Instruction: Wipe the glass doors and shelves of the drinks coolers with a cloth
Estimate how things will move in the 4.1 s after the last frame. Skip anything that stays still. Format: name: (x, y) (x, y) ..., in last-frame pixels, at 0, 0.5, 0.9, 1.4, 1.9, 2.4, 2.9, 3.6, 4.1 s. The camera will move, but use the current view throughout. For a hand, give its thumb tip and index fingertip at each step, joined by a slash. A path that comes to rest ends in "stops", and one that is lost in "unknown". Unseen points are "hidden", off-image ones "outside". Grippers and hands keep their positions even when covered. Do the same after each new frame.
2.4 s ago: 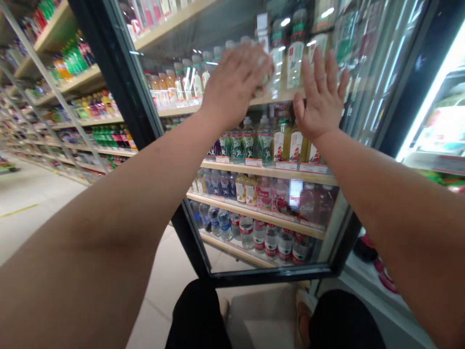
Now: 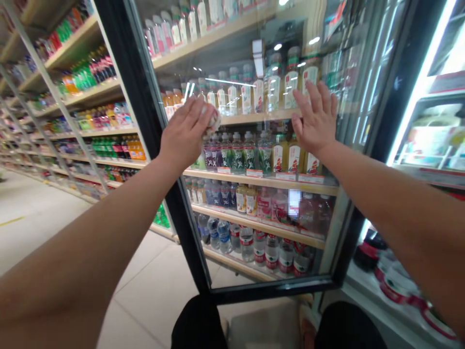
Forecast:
small crumpled whitish cloth: (251, 140) (257, 129) (268, 136) (259, 129) (243, 94) (245, 96) (259, 142) (242, 136) (257, 97)
right hand: (292, 115)/(292, 89) (284, 106)/(284, 78) (283, 105)/(283, 79) (284, 105)/(283, 80) (285, 107)/(285, 78) (286, 107)/(284, 79) (285, 100)/(290, 71) (291, 104)/(290, 77) (280, 61)/(284, 23)

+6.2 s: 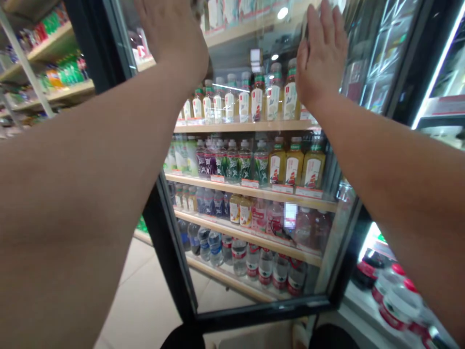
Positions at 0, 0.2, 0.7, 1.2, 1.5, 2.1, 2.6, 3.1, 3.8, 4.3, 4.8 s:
small crumpled whitish cloth: (196, 12) (232, 53) (237, 37) (227, 74) (257, 104) (242, 138) (239, 155) (247, 142) (264, 152) (337, 119) (340, 140)
left hand: (181, 6)/outside (216, 74)/(228, 29) (226, 67)/(239, 11) (226, 98)/(227, 58) (261, 123)/(266, 59) (215, 153)/(212, 121) (215, 155)/(211, 124) (217, 155)/(211, 123) (216, 155)/(205, 122) (212, 154)/(208, 122) (212, 153)/(209, 122)
right hand: (307, 50)/(311, 7) (309, 49)/(311, 6) (310, 54)/(312, 11) (305, 63)/(309, 22) (270, 102)/(256, 44) (248, 144)/(226, 132) (243, 169)/(222, 157) (246, 155)/(239, 148) (273, 156)/(262, 151) (330, 129)/(331, 107) (347, 146)/(345, 125)

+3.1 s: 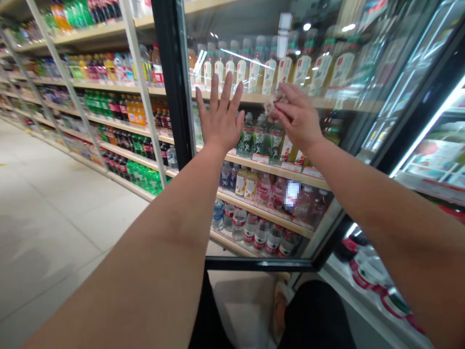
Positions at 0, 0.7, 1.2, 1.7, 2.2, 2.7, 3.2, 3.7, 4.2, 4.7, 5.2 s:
small crumpled whitish cloth: (275, 107) (287, 120) (364, 96) (360, 118) (314, 131) (380, 124) (335, 122) (290, 154) (287, 149) (294, 108) (269, 136)
left hand: (245, 115)/(244, 82) (243, 116)/(243, 78) (239, 114)/(244, 79) (239, 113)/(245, 80) (254, 148)/(267, 132) (253, 149)/(269, 133) (252, 150)/(268, 133) (252, 150)/(266, 133) (252, 149)/(266, 133) (248, 145)/(256, 125) (243, 141)/(247, 120)
right hand: (272, 118)/(265, 112) (295, 125)/(285, 119) (355, 105)/(361, 83) (365, 125)/(369, 103) (322, 135)/(308, 124) (371, 134)/(378, 113) (336, 134)/(337, 111) (298, 158)/(284, 147) (290, 157)/(276, 148) (293, 129)/(283, 111) (273, 146)/(261, 133)

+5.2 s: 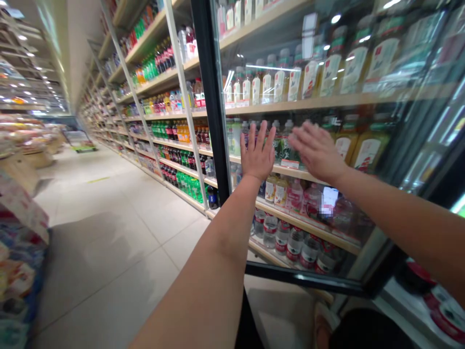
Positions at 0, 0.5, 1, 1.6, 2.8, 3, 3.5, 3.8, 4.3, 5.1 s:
small crumpled whitish cloth: (296, 142) (283, 159) (288, 109) (284, 151) (283, 150) (297, 130) (370, 101) (349, 115) (386, 111) (351, 99)
left hand: (271, 149)/(274, 129) (266, 147)/(263, 125) (262, 146)/(258, 127) (263, 146)/(259, 126) (254, 153)/(256, 135) (254, 153)/(256, 135) (256, 148)/(256, 132) (283, 106)/(290, 75) (287, 108)/(290, 77) (285, 110)/(291, 81)
right hand: (302, 151)/(288, 139) (291, 163)/(272, 158) (288, 125)/(275, 113) (293, 154)/(275, 148) (286, 162)/(269, 152) (303, 143)/(286, 130) (354, 124)/(343, 105) (351, 132)/(335, 116) (389, 125)/(382, 102) (361, 105)/(349, 84)

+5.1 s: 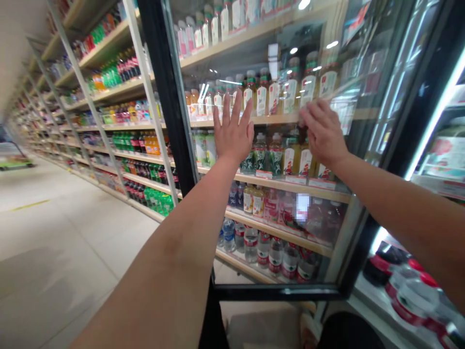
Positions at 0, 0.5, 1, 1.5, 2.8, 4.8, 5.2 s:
small crumpled whitish cloth: (307, 117) (278, 111) (284, 85) (250, 106) (286, 95) (310, 87) (296, 91)
left hand: (250, 126)/(253, 100) (249, 126)/(254, 100) (249, 127)/(254, 101) (241, 125)/(240, 98) (243, 130)/(246, 101) unknown
right hand: (315, 123)/(304, 105) (285, 121)/(272, 107) (280, 100)/(273, 83) (254, 109)/(243, 98) (287, 108)/(274, 94) (321, 99)/(306, 84) (301, 102)/(288, 90)

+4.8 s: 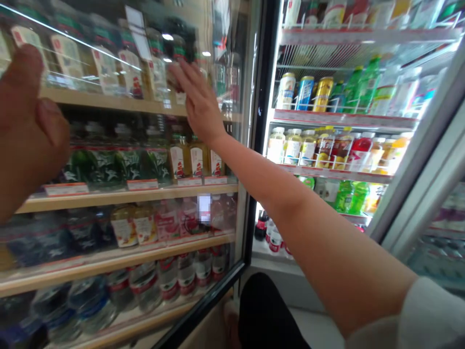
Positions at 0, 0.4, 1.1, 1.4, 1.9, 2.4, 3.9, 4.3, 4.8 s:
small crumpled whitish cloth: (177, 78) (155, 75) (99, 117) (82, 80) (31, 101) (39, 28) (203, 117) (229, 118) (217, 131)
right hand: (192, 96)/(171, 73) (165, 91)/(144, 70) (116, 113)/(81, 98) (108, 88)/(59, 61) (81, 105)/outside (42, 58)/outside (206, 136)/(189, 120) (228, 132)/(221, 115) (224, 141)/(215, 123)

